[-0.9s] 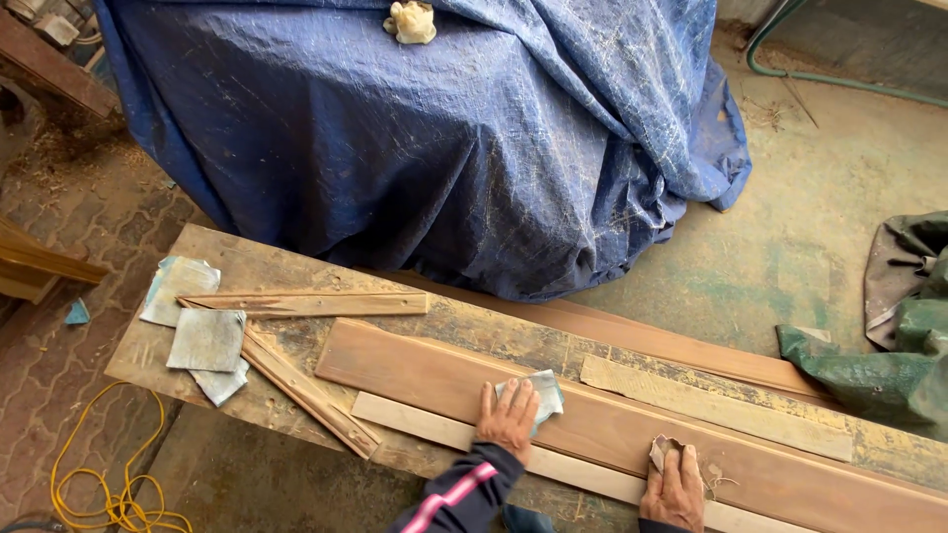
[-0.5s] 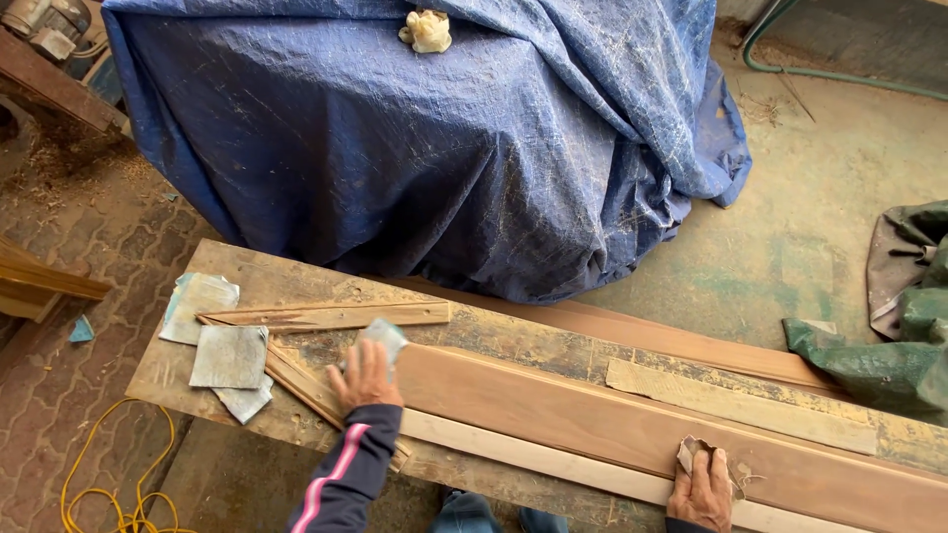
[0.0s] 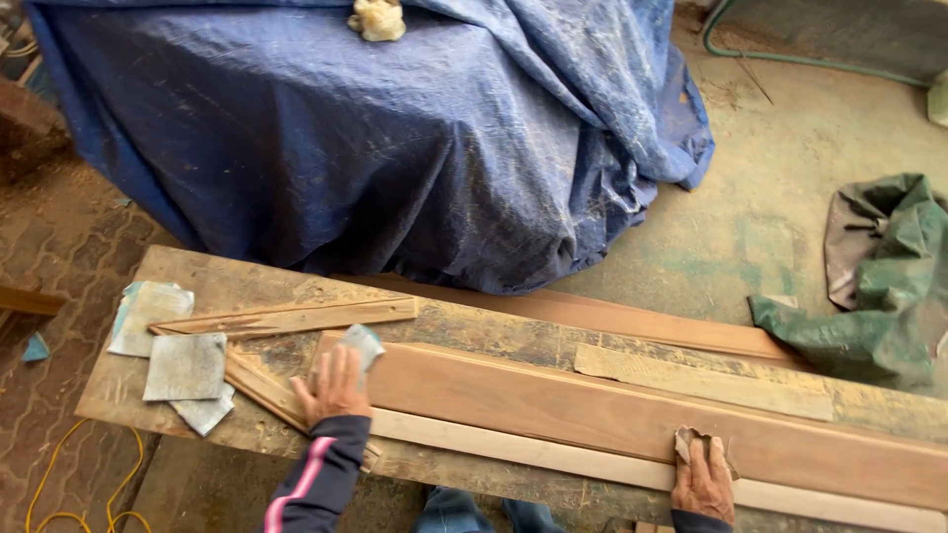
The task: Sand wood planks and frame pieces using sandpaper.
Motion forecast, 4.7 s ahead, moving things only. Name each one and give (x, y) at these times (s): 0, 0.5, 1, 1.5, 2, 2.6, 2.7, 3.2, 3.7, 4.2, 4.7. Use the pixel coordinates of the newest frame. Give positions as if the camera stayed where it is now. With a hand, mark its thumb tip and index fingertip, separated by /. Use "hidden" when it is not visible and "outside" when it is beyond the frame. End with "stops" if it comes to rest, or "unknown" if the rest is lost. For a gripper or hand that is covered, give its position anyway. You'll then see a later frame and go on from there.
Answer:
light blue-gray sandpaper piece: (360, 348) (571, 402) (603, 382) (521, 386) (504, 388) (576, 407) (496, 396) (573, 432) (379, 378) (359, 362) (355, 358)
crumpled brown sandpaper piece: (693, 446) (693, 446) (693, 446) (693, 446) (693, 446) (693, 446) (693, 446) (693, 446) (733, 467) (446, 421) (411, 417)
left hand: (364, 381)/(358, 352) (551, 423)/(561, 393) (592, 409)/(599, 377) (516, 421)/(523, 387) (488, 418)/(497, 384) (556, 441)/(570, 402) (482, 426)/(489, 393) (548, 456)/(562, 425) (388, 411)/(373, 379) (364, 398)/(355, 363) (356, 397)/(350, 362)
right hand: (682, 455)/(695, 437) (683, 457)/(696, 438) (697, 467)/(710, 446) (702, 465)/(718, 446) (705, 471)/(717, 448) (710, 470)/(725, 451) (712, 469)/(726, 450) (714, 471)/(726, 454) (725, 473)/(733, 458) (462, 439)/(454, 407) (429, 439)/(422, 405)

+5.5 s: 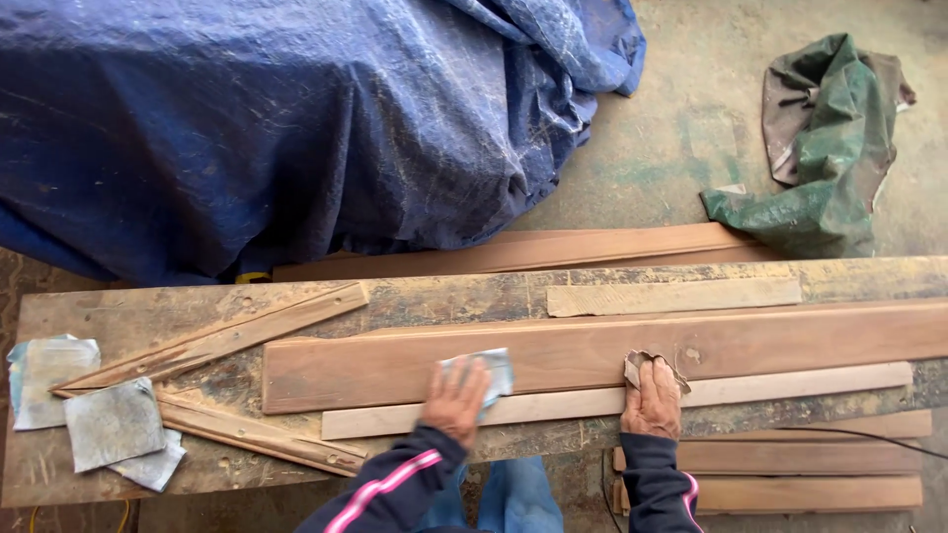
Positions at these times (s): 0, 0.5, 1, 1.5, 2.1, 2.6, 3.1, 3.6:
light blue-gray sandpaper piece: (487, 373) (477, 375) (438, 389) (528, 370) (584, 382) (332, 362) (297, 359) (323, 360)
crumpled brown sandpaper piece: (644, 366) (710, 364) stops
left hand: (472, 412)/(485, 372) (454, 407)/(471, 370) (407, 416)/(434, 382) (493, 402)/(515, 366) (565, 416)/(577, 379) (354, 388)/(327, 365) (329, 385)/(303, 364) (353, 387)/(331, 365)
right hand: (636, 386)/(647, 364) (684, 387)/(695, 365) (687, 384)/(700, 361) (690, 385)/(701, 361) (690, 392)/(700, 366) (703, 394)/(712, 379) (700, 379)/(712, 367) (696, 382)/(709, 364)

